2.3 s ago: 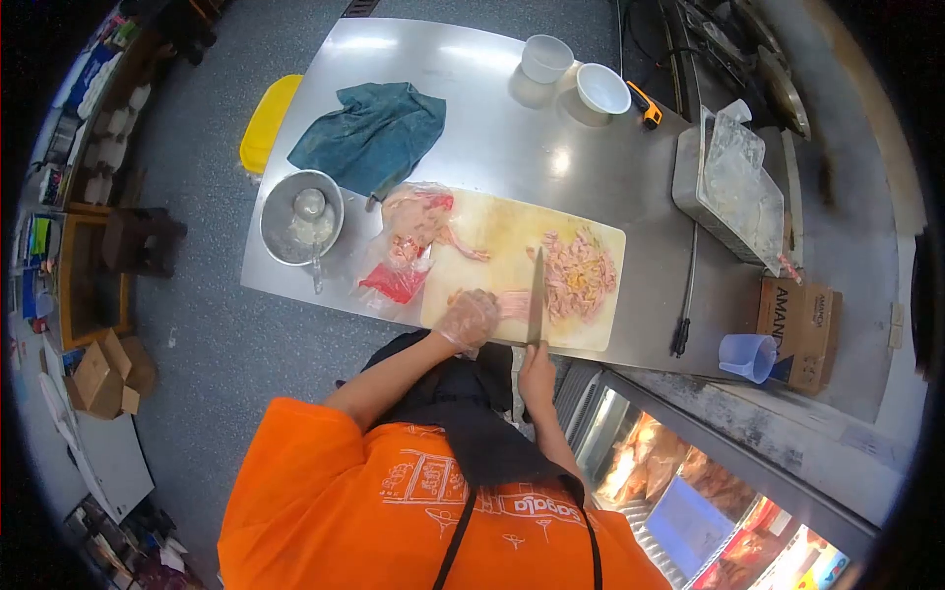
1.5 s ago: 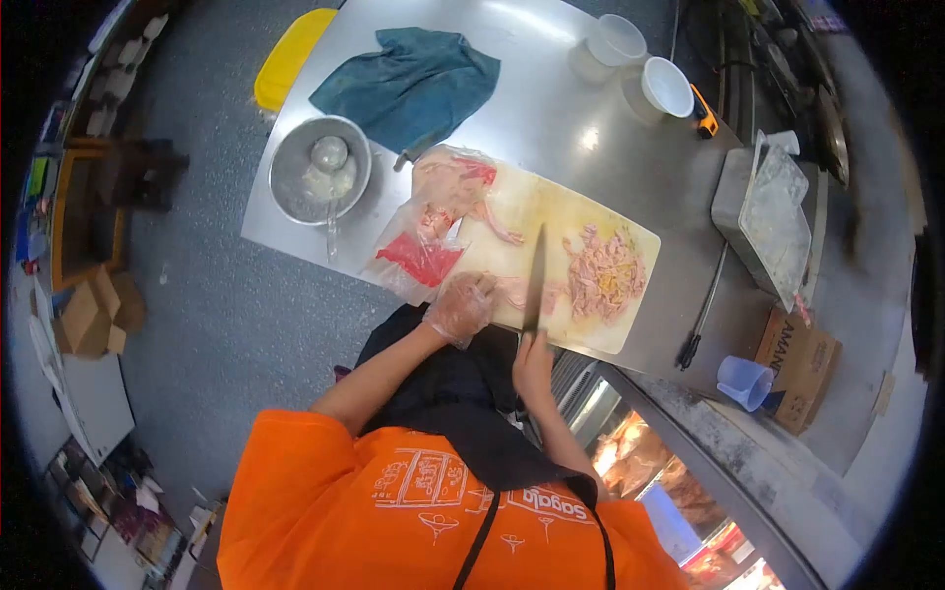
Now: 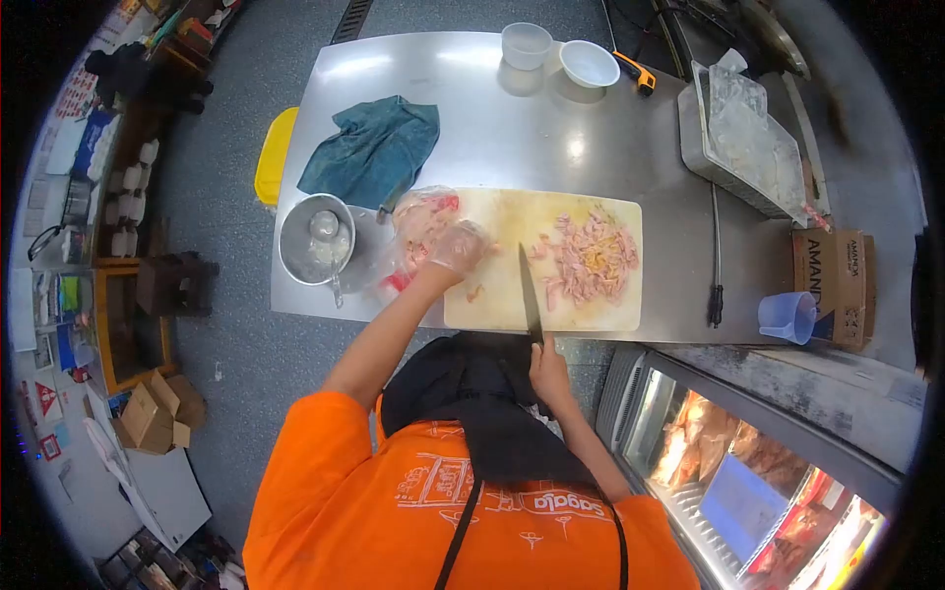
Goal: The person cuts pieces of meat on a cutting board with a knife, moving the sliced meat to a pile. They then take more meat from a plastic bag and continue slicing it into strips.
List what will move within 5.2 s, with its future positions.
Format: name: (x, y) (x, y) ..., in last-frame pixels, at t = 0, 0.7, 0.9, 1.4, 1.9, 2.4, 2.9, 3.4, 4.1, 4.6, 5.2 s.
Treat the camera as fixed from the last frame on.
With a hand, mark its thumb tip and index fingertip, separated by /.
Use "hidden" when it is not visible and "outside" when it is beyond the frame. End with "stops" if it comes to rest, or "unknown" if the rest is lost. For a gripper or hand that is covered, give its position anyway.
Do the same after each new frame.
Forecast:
kitchen knife: (530, 298) (530, 279) (528, 277) (550, 263) (522, 292) (507, 240) (503, 276) (512, 294) (512, 289) (605, 253) (610, 267)
clear and red plastic bag of meat: (416, 240) (416, 240) (416, 240) (416, 240) (416, 240) (416, 240) (416, 240) (416, 240) (410, 238) (414, 231) (398, 248)
piece of raw pink meat: (481, 246) (498, 278) (499, 273) (530, 288) (511, 301) (503, 301) (492, 297) (503, 302) hidden hidden hidden
left hand: (487, 245)/(477, 243) (480, 279)/(477, 278) (482, 275)/(478, 274) (533, 289)/(533, 286) (505, 307)/(501, 301) (504, 313)/(506, 301) (488, 315)/(485, 313) (492, 309)/(491, 310) (423, 258)/(431, 254) (431, 249)/(422, 253) (432, 217)/(438, 226)
right hand: (537, 345)/(544, 341) (543, 325)/(550, 322) (541, 325)/(548, 323) (563, 316)/(570, 316) (538, 335)/(544, 333) (510, 282)/(520, 275) (515, 320)/(524, 309) (531, 338)/(541, 332) (527, 336)/(535, 334) (605, 300)/(614, 294) (600, 313)/(602, 317)

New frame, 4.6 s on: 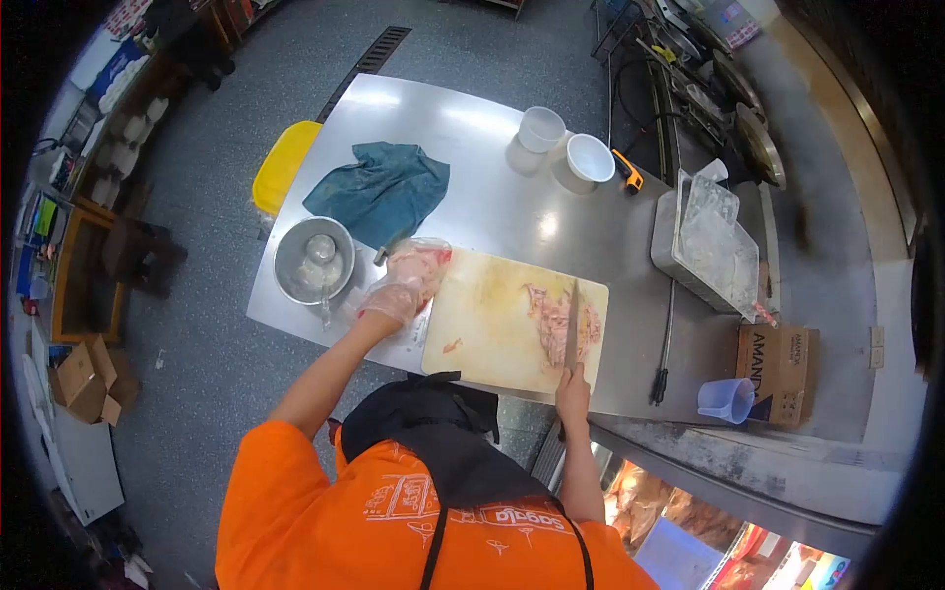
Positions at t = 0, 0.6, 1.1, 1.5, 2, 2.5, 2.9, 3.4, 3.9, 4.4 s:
kitchen knife: (571, 329) (574, 342) (507, 352) (530, 345) (503, 353) (527, 351) (508, 355) (504, 383) (499, 358) (537, 353)
clear and red plastic bag of meat: (409, 277) (407, 291) (406, 299) stops
piece of raw pink meat: hidden (455, 290) (485, 339) (476, 331) (465, 329) (482, 363) (483, 360) (487, 360) (477, 357) (504, 337)
left hand: (422, 298)/(411, 299) (444, 272)/(444, 280) (487, 333)/(485, 334) (474, 334)/(478, 329) (451, 331)/(445, 321) (471, 368)/(495, 361) (467, 371)/(469, 364) (474, 373)/(475, 365) (478, 361)/(485, 361) (486, 356)/(494, 352)
right hand: (566, 369)/(573, 366) (559, 381)/(560, 384) (508, 396)/(514, 394) (527, 387)/(534, 386) (505, 395)/(509, 389) (527, 394)/(533, 389) (517, 395)/(521, 391) (509, 422)/(515, 418) (499, 395)/(506, 389) (530, 394)/(536, 391)

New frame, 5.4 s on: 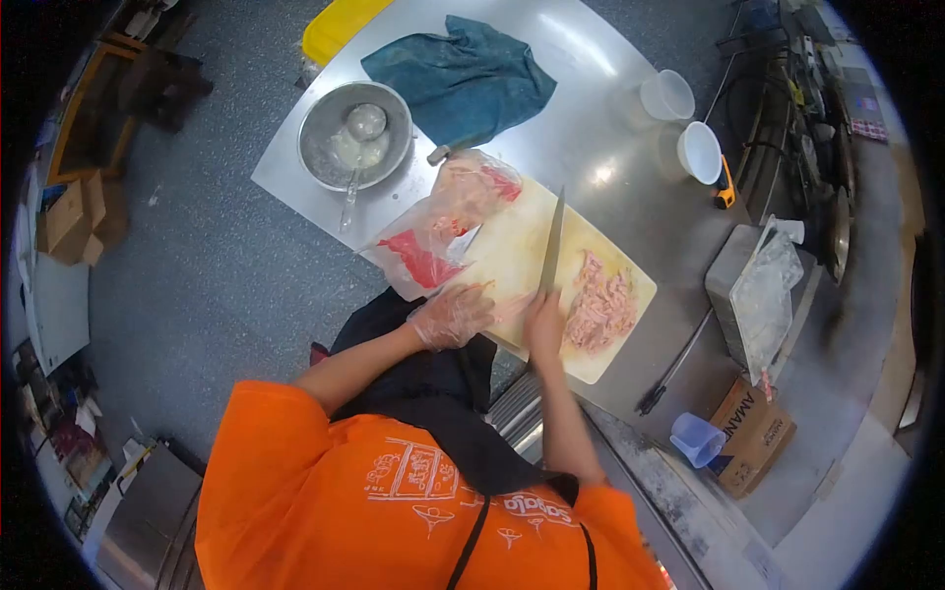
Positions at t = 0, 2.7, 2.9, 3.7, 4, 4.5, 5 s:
kitchen knife: (551, 249) hidden hidden hidden hidden hidden (582, 318)

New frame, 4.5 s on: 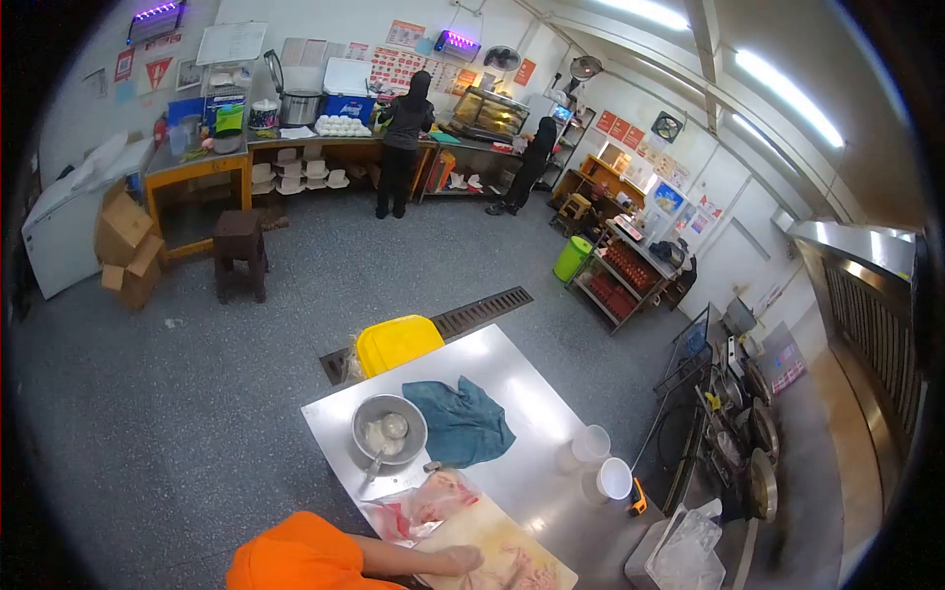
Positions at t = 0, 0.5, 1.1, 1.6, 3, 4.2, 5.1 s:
kitchen knife: hidden (514, 585) (489, 581) (506, 587) (457, 585) (479, 553) (481, 539)
piece of raw pink meat: hidden (497, 580) (459, 567) (469, 537) (455, 554) (485, 554) (453, 549)
left hand: (473, 566)/(472, 564) (496, 586)/(488, 583) (453, 549)/(447, 555) (478, 523)/(478, 531) (446, 571)/(445, 569) (487, 559)/(486, 553) (440, 551)/(433, 548)
right hand: (508, 582)/(518, 579) outside outside outside outside (455, 585)/(460, 588) (462, 569)/(468, 571)

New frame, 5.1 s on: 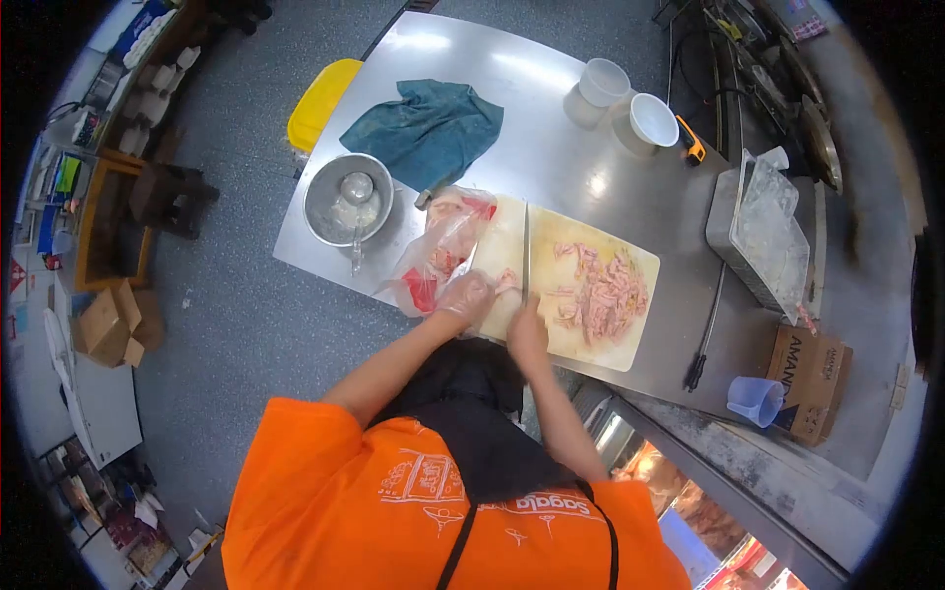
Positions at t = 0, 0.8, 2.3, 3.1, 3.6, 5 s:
kitchen knife: (526, 257) (529, 286) (556, 296) (497, 285) (549, 325) (666, 322)
piece of raw pink meat: (502, 283) (505, 289) (514, 313) (496, 314) (520, 307) hidden
left hand: (489, 296)/(481, 295) (493, 296)/(495, 268) (482, 340)/(488, 334) (480, 340)/(492, 330) (490, 321)/(485, 323) (610, 273)/(607, 276)
right hand: (521, 307)/(530, 304) (520, 336)/(529, 334) (555, 347)/(562, 344) (508, 332)/(516, 325) (549, 372)/(556, 368) (656, 364)/(654, 360)

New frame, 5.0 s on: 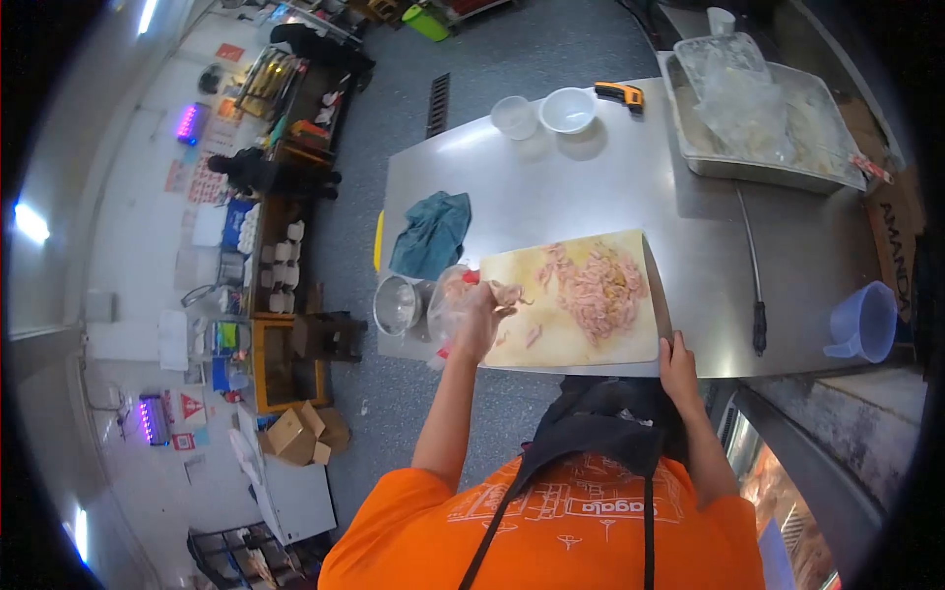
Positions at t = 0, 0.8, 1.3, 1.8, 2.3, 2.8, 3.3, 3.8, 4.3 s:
kitchen knife: (657, 291) (577, 313) (570, 321) (573, 324) (577, 311) (558, 316) (563, 326) (559, 330) (536, 334)
piece of raw pink meat: (503, 296) (471, 297) (531, 328) (542, 318) (536, 329) (537, 329) (513, 330) (525, 337) (522, 340)
left hand: (497, 284)/(506, 286) (460, 288)/(459, 288) (518, 334)/(512, 334) (534, 327)/(531, 324) (535, 344)/(538, 327) (527, 329)/(518, 332) (491, 314)/(492, 308) (521, 364)/(523, 357) (514, 369)/(517, 357)
right hand: (663, 341)/(667, 337) (609, 356)/(610, 336) (605, 362)/(602, 342) (598, 362)/(592, 345) (598, 356)/(596, 343) (582, 358)/(585, 348) (569, 368)/(579, 360) (563, 371)/(574, 364) (554, 360)/(565, 358)

